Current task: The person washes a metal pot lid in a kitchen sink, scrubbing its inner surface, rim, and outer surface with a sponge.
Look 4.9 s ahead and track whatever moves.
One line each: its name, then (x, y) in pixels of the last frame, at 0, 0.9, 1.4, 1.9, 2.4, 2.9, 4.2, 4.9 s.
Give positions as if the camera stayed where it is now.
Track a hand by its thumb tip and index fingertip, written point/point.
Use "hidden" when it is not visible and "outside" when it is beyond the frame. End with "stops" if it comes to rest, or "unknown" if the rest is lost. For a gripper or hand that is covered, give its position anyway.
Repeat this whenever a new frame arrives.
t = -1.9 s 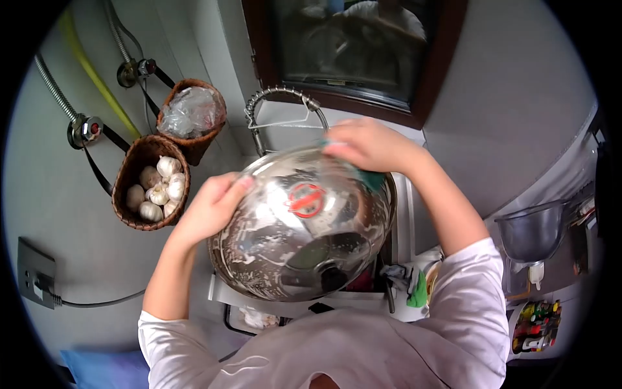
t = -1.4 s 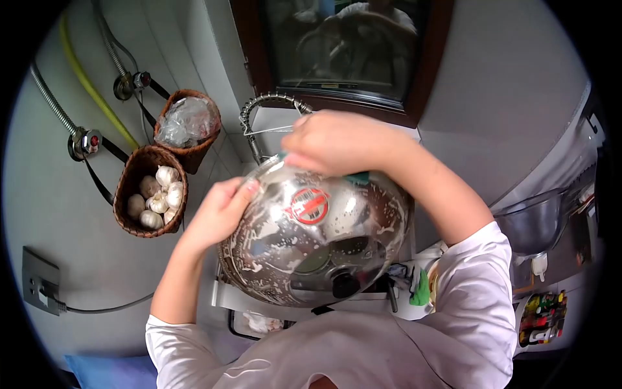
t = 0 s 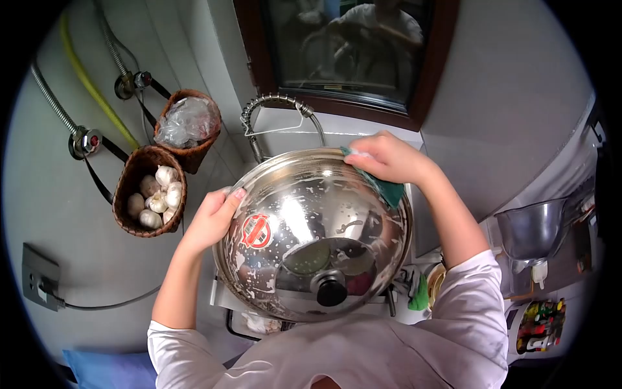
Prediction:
domed steel pot lid with black knob: (313, 234) (290, 231) (293, 235) (305, 238) (298, 230) (307, 225) (296, 232) (299, 231)
green scouring pad: (381, 182) (347, 179) (359, 184) (336, 193) (353, 183) (377, 181) (363, 184) (361, 186)
left hand: (240, 191)/(247, 203) (249, 189)/(245, 204) (246, 197)/(248, 209) (274, 196)/(274, 205) (250, 197)/(253, 207) (248, 209)/(254, 215) (244, 200)/(249, 207) (248, 201)/(254, 206)
right hand: (351, 162)/(360, 163) (324, 175)/(320, 162) (331, 175)/(332, 163) (296, 192)/(292, 179) (323, 171)/(321, 159) (359, 167)/(353, 154) (336, 184)/(336, 169) (337, 182)/(335, 166)

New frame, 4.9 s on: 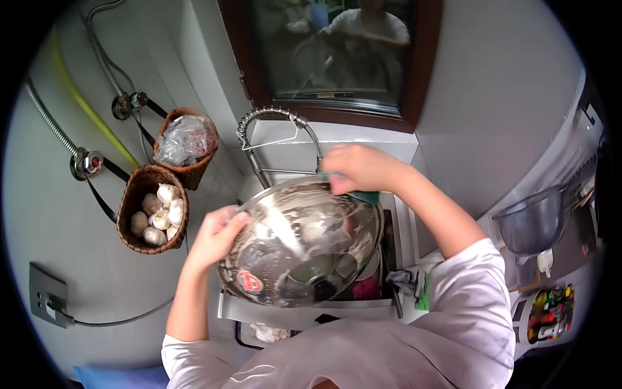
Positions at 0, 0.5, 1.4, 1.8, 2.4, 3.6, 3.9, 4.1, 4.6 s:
domed steel pot lid with black knob: (300, 240) (306, 234) (328, 235) (340, 242) (325, 240) (311, 246) (328, 244) (311, 232) (311, 231)
green scouring pad: (358, 193) (367, 192) (378, 182) (358, 192) (360, 196) (375, 201) (354, 202) (380, 197) (386, 204)
left hand: (248, 214)/(255, 218) (238, 224)/(244, 228) (258, 202)/(269, 207) (291, 200)/(297, 209) (276, 204)/(282, 213) (263, 210)/(268, 220) (283, 213)/(286, 219) (236, 211)/(244, 215) (233, 210)/(241, 211)
right hand: (334, 190)/(331, 174) (351, 175)/(351, 165) (355, 170)/(352, 156) (326, 190)/(323, 175) (329, 195)/(325, 178) (353, 194)/(352, 179) (326, 199)/(324, 184) (362, 183)/(366, 174) (369, 190)/(370, 179)

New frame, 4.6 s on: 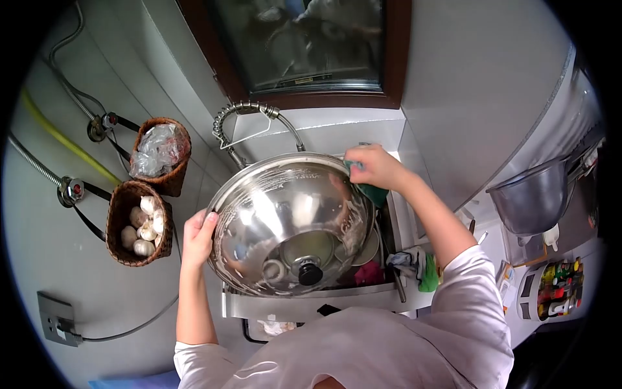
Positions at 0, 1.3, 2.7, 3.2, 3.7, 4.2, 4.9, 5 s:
domed steel pot lid with black knob: (292, 225) (281, 237) (291, 224) (300, 224) (312, 227) (310, 215) (331, 220) (332, 228)
green scouring pad: (369, 188) (351, 186) (371, 198) (380, 196) (377, 190) (379, 189) (321, 213) (322, 217)
left hand: (212, 212)/(221, 212) (219, 223)/(228, 229) (213, 235)/(219, 236) (215, 236)/(222, 246) (227, 231)/(235, 237) (230, 228)/(244, 231) (292, 218)/(299, 217) (299, 222)/(303, 218)
right hand: (349, 175)/(349, 163) (330, 180)/(330, 169) (363, 177)/(360, 172) (369, 174)/(369, 166) (365, 165)/(366, 166) (378, 167)/(379, 163) (305, 230)/(303, 212) (308, 233)/(305, 219)

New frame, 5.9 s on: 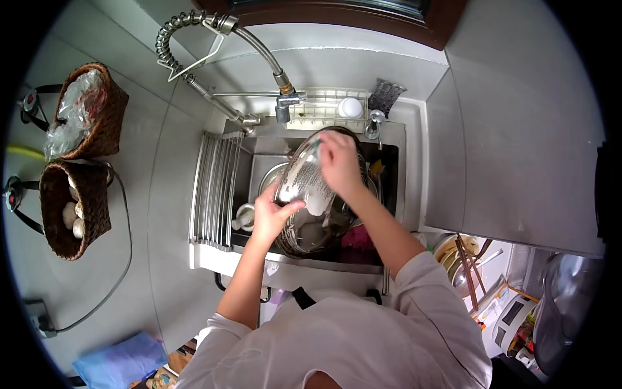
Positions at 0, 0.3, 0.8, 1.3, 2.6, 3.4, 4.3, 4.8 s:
domed steel pot lid with black knob: (317, 191) (320, 192) (298, 195) (261, 224) (254, 224) (240, 241) (238, 248) (249, 272)
green scouring pad: (321, 154) (295, 173) (322, 158) (334, 188) (348, 181) (339, 193) (314, 204) (287, 239)
left hand: (303, 202)/(284, 176) (298, 202)/(284, 178) (258, 191)/(264, 183) (220, 192)/(226, 192) (174, 193)/(181, 194) (165, 201)/(170, 207) (176, 215)/(177, 212) (194, 233)/(187, 233)
right hand: (321, 149)/(319, 141) (298, 179)/(294, 166) (320, 146)/(311, 130) (328, 178)/(331, 166) (326, 158)/(338, 146) (315, 178)/(326, 161) (279, 189)/(279, 166) (249, 228)/(249, 204)

